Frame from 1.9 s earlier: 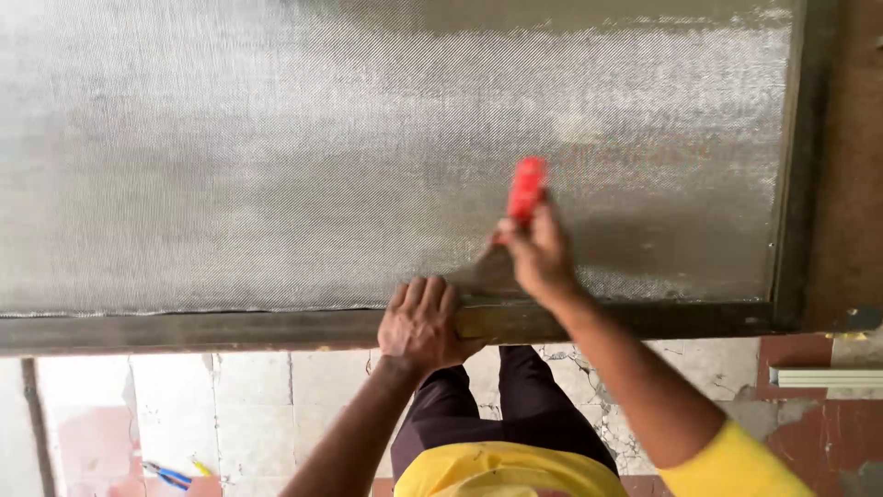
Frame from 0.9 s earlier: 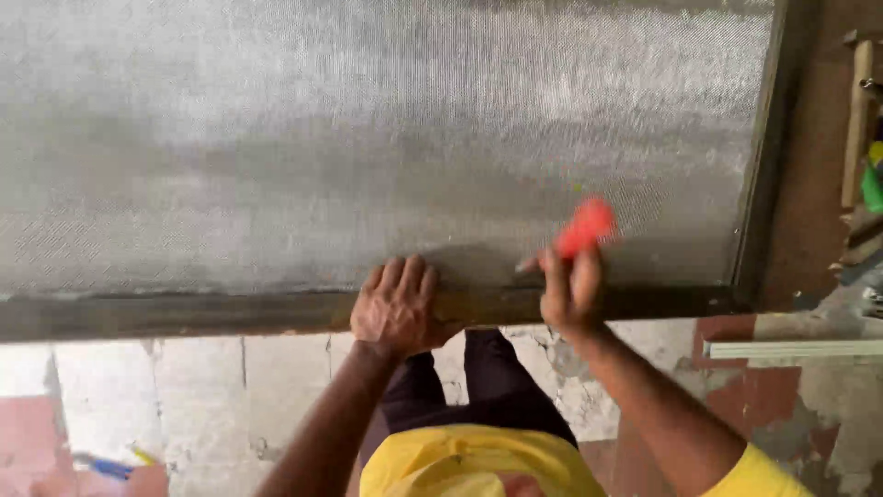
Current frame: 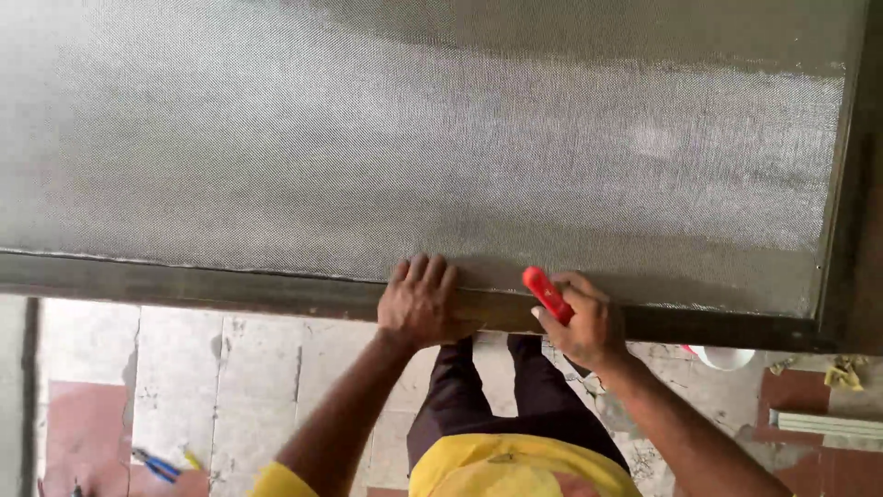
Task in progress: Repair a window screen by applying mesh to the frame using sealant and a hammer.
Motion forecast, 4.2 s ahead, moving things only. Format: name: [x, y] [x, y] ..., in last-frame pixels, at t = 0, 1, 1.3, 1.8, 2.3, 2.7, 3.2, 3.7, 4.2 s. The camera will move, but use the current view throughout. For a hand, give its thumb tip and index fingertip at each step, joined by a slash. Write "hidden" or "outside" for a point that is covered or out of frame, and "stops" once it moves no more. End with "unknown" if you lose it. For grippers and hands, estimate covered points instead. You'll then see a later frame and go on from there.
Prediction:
red-handled putty knife: [560, 311] [509, 221] [535, 239] [559, 218] [512, 213] [539, 218] [579, 234] [513, 201] [515, 237]
left hand: [475, 327]/[448, 267] [481, 325]/[454, 265] [474, 323]/[448, 267] [473, 325]/[449, 262] [496, 324]/[465, 274] [481, 324]/[458, 264] [503, 323]/[482, 264] [475, 309]/[453, 261] [476, 319]/[457, 267]
right hand: [539, 311]/[554, 303] [498, 220]/[504, 219] [527, 240]/[530, 240] [554, 205]/[553, 211] [501, 202]/[501, 213] [524, 212]/[529, 220] [583, 217]/[577, 224] [507, 196]/[505, 200] [505, 233]/[508, 236]

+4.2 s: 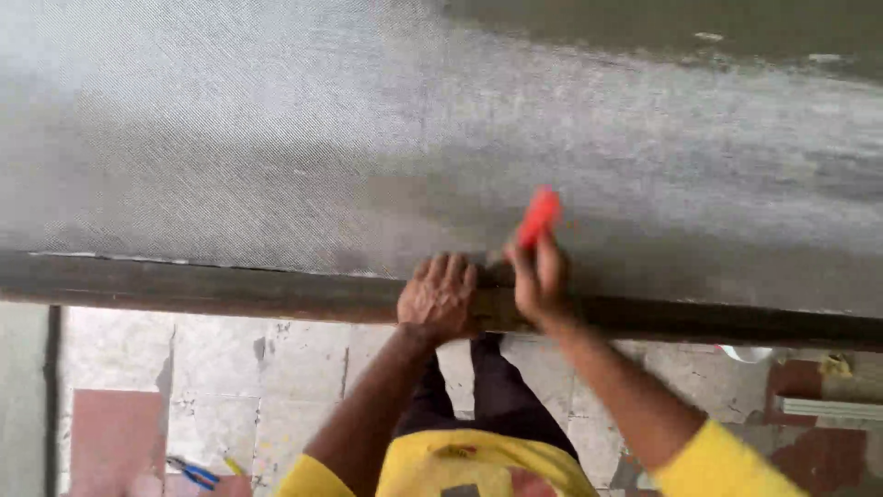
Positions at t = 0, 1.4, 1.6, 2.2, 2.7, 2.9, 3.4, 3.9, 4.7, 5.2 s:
red-handled putty knife: [526, 242] [474, 212] [474, 212] [507, 214] [583, 224] [587, 225] [485, 211] [520, 224] [534, 192] [468, 211]
left hand: [484, 322]/[466, 270] [453, 323]/[419, 268] [448, 319]/[421, 262] [442, 313]/[418, 255] [433, 316]/[411, 267] [437, 320]/[411, 264] [470, 321]/[434, 266] [447, 305]/[430, 256] [432, 322]/[404, 259] [456, 321]/[422, 268]
right hand: [517, 237]/[519, 240] [482, 185]/[469, 204] [468, 196]/[458, 212] [507, 214]/[499, 224] [596, 207]/[576, 216] [593, 206]/[573, 216] [485, 185]/[473, 209] [514, 212]/[506, 226] [540, 177]/[532, 168] [471, 171]/[459, 200]

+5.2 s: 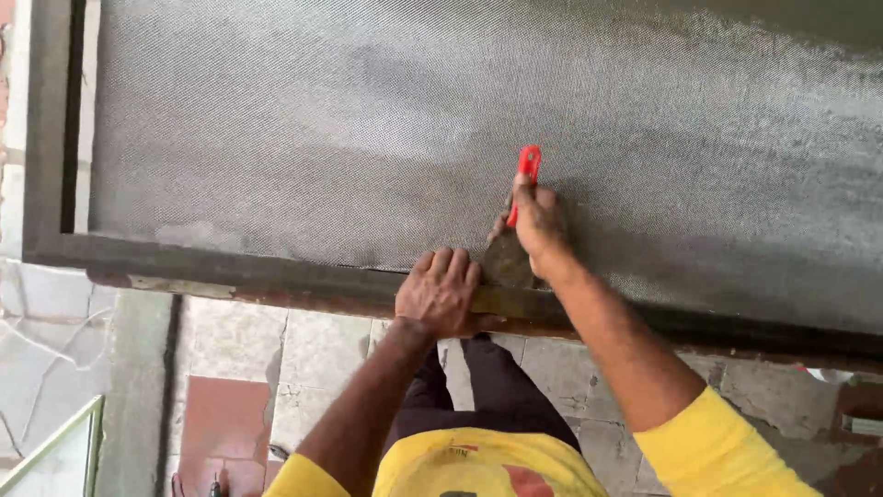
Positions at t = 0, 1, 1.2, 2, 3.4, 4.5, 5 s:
red-handled putty knife: [517, 215] [594, 250] [624, 240] [583, 237] [590, 323] [546, 224] [541, 224]
left hand: [500, 327]/[467, 271] [473, 322]/[456, 255] [463, 322]/[447, 258] [443, 280]/[450, 277] [446, 288]/[438, 286] [503, 325]/[478, 276] [510, 324]/[481, 271]
right hand: [524, 175]/[508, 204] [612, 246]/[593, 249] [636, 219]/[614, 230] [595, 205]/[573, 225] [568, 295]/[570, 306] [542, 204]/[533, 218] [528, 205]/[524, 222]

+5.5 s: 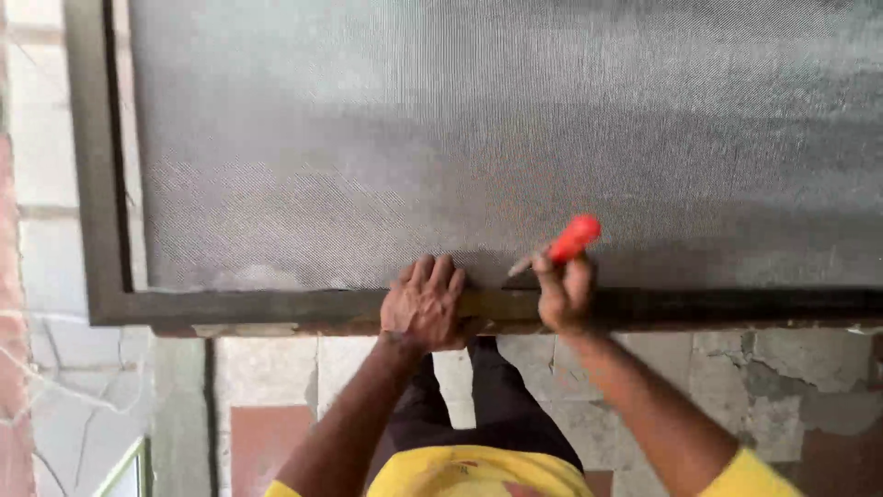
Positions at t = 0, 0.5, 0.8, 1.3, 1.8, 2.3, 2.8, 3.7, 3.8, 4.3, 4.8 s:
red-handled putty knife: [556, 255] [460, 211] [441, 217] [449, 207] [390, 208] [353, 208] [349, 213] [371, 213] [381, 224] [422, 198] [435, 205]
left hand: [479, 331]/[453, 276] [420, 321]/[380, 277] [361, 312]/[335, 284] [323, 281]/[328, 279] [343, 312]/[312, 272] [312, 308]/[306, 285] [329, 322]/[293, 277] [252, 291]/[257, 279] [260, 292]/[260, 277] [400, 304]/[383, 271] [407, 300]/[368, 277]
right hand: [538, 244]/[536, 244] [452, 195]/[448, 204] [431, 202]/[431, 211] [441, 195]/[437, 209] [382, 198]/[384, 216] [339, 198]/[344, 217] [334, 205]/[343, 223] [355, 202]/[365, 218] [365, 210]/[373, 221] [410, 187]/[416, 197] [417, 197]/[424, 207]

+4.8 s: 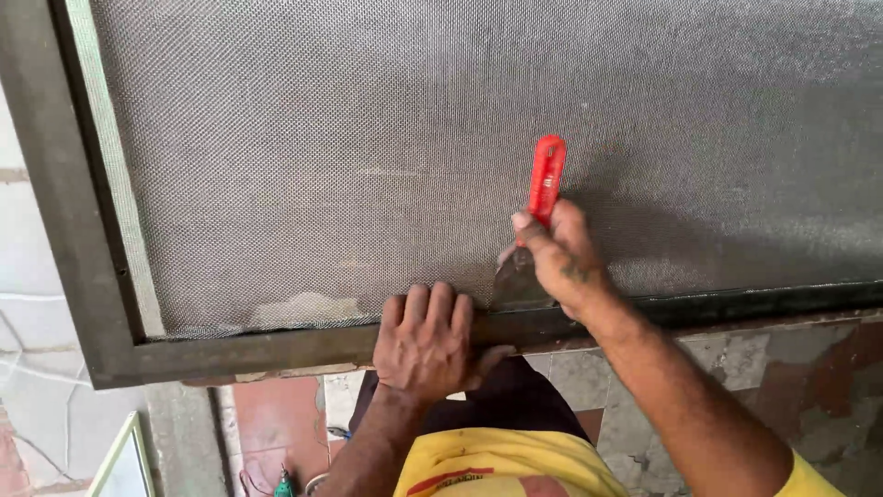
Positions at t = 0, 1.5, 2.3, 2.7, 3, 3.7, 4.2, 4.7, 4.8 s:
red-handled putty knife: [537, 225] [587, 314] [516, 293] [486, 327] [460, 339] [582, 263] [491, 238] [503, 236] [531, 233]
left hand: [507, 347]/[455, 317] [449, 315]/[452, 308] [400, 322]/[393, 315] [402, 325]/[394, 317] [402, 329]/[398, 318] [429, 355]/[402, 307] [427, 362]/[388, 318] [431, 367]/[389, 315] [407, 361]/[391, 320]
right hand: [516, 214]/[518, 224] [572, 294]/[571, 307] [492, 300]/[492, 299] [457, 333]/[465, 326] [425, 343]/[432, 334] [556, 255]/[562, 251] [475, 232]/[475, 233] [482, 228]/[486, 237] [510, 222]/[509, 227]

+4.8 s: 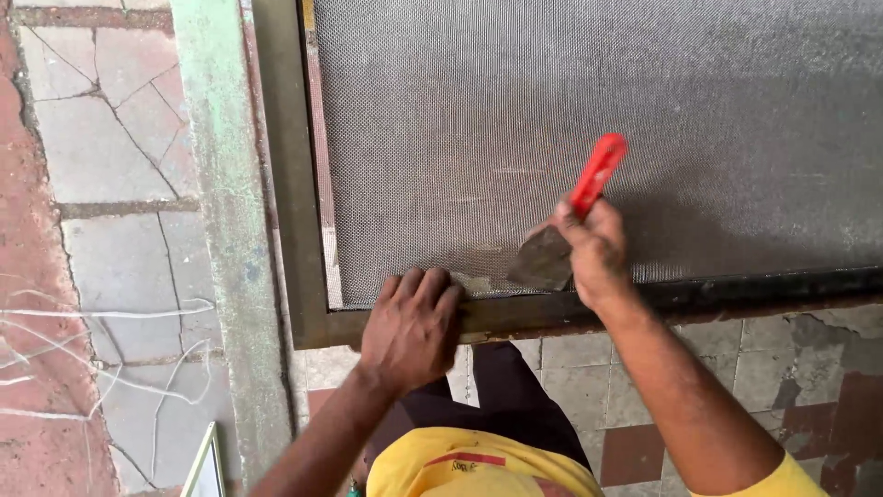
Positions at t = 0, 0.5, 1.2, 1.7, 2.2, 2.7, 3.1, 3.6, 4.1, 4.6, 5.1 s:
red-handled putty knife: [574, 213] [563, 219] [521, 272] [518, 274] [554, 315] [554, 305] [558, 312] [557, 309] stops
left hand: [468, 325]/[453, 291] [446, 292]/[443, 291] [501, 325]/[481, 282] [505, 328]/[475, 290] [505, 332]/[469, 292] [517, 328]/[487, 284] [511, 331]/[491, 290] [452, 301]/[452, 293] [476, 321]/[453, 296] [489, 335]/[460, 300] [507, 331]/[483, 281]
right hand: [555, 203]/[554, 209] [548, 209]/[548, 215] [503, 274]/[514, 262] [511, 284]/[514, 267] [523, 336]/[536, 283] [519, 333]/[534, 283] [518, 340]/[536, 293] [521, 337]/[539, 288] [523, 334]/[541, 284] [520, 331]/[536, 287] [520, 332]/[534, 285]

